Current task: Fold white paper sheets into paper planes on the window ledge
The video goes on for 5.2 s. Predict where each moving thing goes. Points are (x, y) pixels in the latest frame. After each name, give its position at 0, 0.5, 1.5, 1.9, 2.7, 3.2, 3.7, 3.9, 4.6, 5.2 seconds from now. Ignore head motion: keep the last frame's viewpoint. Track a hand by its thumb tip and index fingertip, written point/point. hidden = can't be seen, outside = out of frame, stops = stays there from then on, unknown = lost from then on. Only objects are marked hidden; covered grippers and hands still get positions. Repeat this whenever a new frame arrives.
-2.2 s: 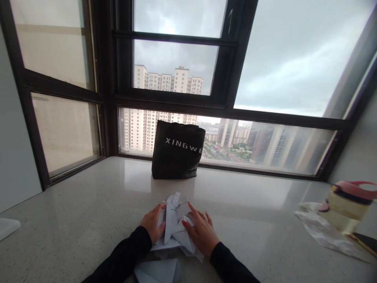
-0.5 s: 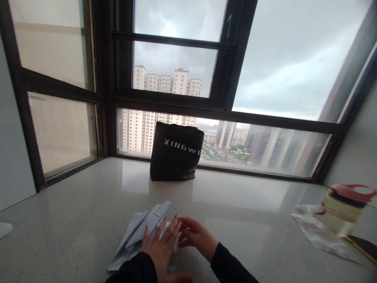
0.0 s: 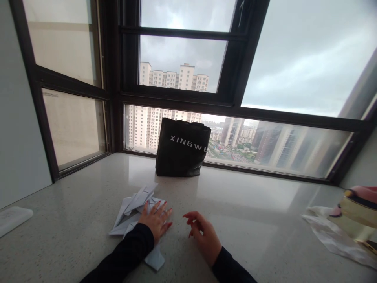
pile of folded white paper pieces: (135, 216) (131, 214) (140, 213) (128, 218) stops
left hand: (170, 224)/(173, 212) (184, 256)/(183, 218) (142, 192)/(138, 190) (175, 211)/(172, 198) (187, 240)/(183, 220) (187, 241)/(183, 221) unknown
right hand: (193, 225)/(185, 218) (194, 228)/(186, 220) (159, 247)/(144, 241) (190, 229)/(183, 218) (190, 230)/(187, 216) unknown

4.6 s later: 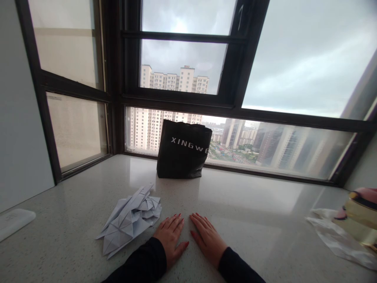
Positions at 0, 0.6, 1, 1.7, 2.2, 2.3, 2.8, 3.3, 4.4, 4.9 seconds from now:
pile of folded white paper pieces: (130, 220) (130, 220) (130, 220) (130, 220) (130, 220) (130, 220) (130, 220) (130, 220) (168, 233) (164, 235)

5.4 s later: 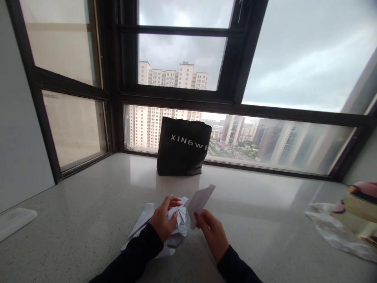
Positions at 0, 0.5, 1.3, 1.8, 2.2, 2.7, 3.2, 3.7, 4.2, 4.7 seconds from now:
stack of narrow folded white papers: (199, 204) (195, 204) (191, 205) (189, 206) (198, 201) (185, 209) (186, 209) (191, 212) (195, 205) (194, 205)
left hand: (178, 217)/(179, 205) (168, 219)/(172, 201) (175, 202)/(169, 196) (184, 211)/(186, 220) (181, 209)/(177, 208) (192, 227)/(184, 209) (188, 217)/(184, 213) (188, 217)/(186, 215) (165, 221)/(172, 205) (164, 202)/(166, 200)
right hand: (196, 216)/(196, 225) (198, 214)/(197, 220) (198, 216)/(196, 225) (198, 216)/(194, 222) (207, 212)/(203, 216) (196, 217)/(195, 220) (195, 218)/(194, 221) (197, 217)/(199, 206) (202, 211)/(201, 215) (201, 212)/(200, 216)

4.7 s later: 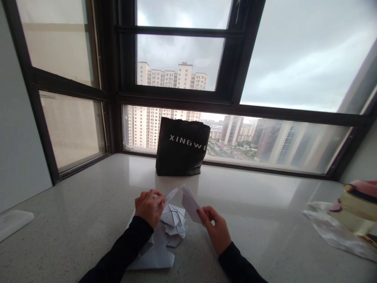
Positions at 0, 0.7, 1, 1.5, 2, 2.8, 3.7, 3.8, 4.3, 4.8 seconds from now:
stack of narrow folded white papers: (193, 205) (182, 211) (181, 213) (182, 215) (182, 214) (178, 222) (214, 197) stops
left hand: (163, 202)/(165, 201) (187, 223)/(177, 211) (185, 228)/(181, 206) (185, 218)/(185, 215) (185, 215)/(183, 209) (165, 195)/(166, 217) (208, 279)/(203, 273) (209, 279)/(205, 276) outside outside/(208, 282)
right hand: (200, 212)/(199, 216) (192, 219)/(191, 223) (192, 219)/(192, 221) (191, 221)/(192, 220) (195, 217)/(194, 219) (189, 224)/(187, 224) (225, 198)/(226, 195) (226, 197)/(227, 193) (187, 229)/(185, 218) (184, 209)/(182, 210)

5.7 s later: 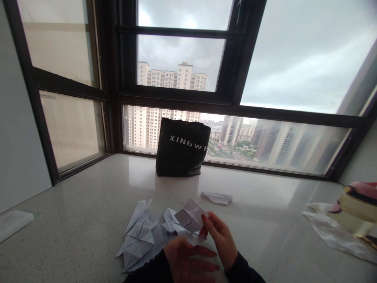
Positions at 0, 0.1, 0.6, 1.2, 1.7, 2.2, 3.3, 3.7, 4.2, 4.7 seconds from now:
square folded white paper: (191, 217) (195, 214) (198, 237) (199, 242) (203, 234) (210, 233) (202, 239) (207, 235) (219, 214) (209, 214)
left hand: (193, 250)/(213, 256) (192, 249)/(212, 252) (200, 242)/(207, 240) (205, 252)/(213, 257) (185, 217)/(200, 227) (196, 239)/(189, 215) (197, 241)/(191, 217) (195, 254)/(192, 222) (197, 270)/(213, 270) (164, 212)/(169, 205)
right hand: (205, 217)/(202, 226) (211, 213)/(207, 220) (205, 223)/(209, 233) (206, 224)/(209, 226) (212, 228)/(216, 227) (218, 210)/(219, 211) (201, 235)/(203, 236) (210, 230)/(217, 234) (225, 213)/(228, 218) (214, 212)/(218, 219)

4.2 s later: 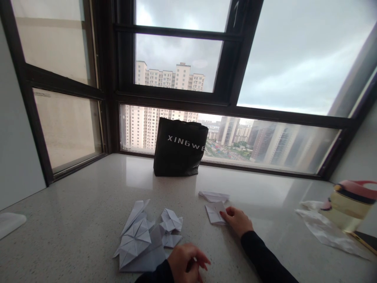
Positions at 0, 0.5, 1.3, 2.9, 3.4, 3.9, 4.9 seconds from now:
square folded white paper: (216, 213) (206, 213) (204, 217) stops
small pointed white origami piece: hidden hidden (150, 203) (156, 185) stops
narrow folded white paper: hidden hidden hidden (155, 225) (151, 208) (147, 194) (169, 206)
white paper plane: hidden hidden hidden (147, 252) (154, 225) (160, 205) (165, 228)
left hand: (195, 269)/(210, 268) (161, 212)/(167, 204) (152, 206)/(155, 198) (157, 236)/(154, 225) unknown
right hand: (222, 212)/(225, 217) (211, 211)/(215, 218) (209, 215)/(212, 221) stops

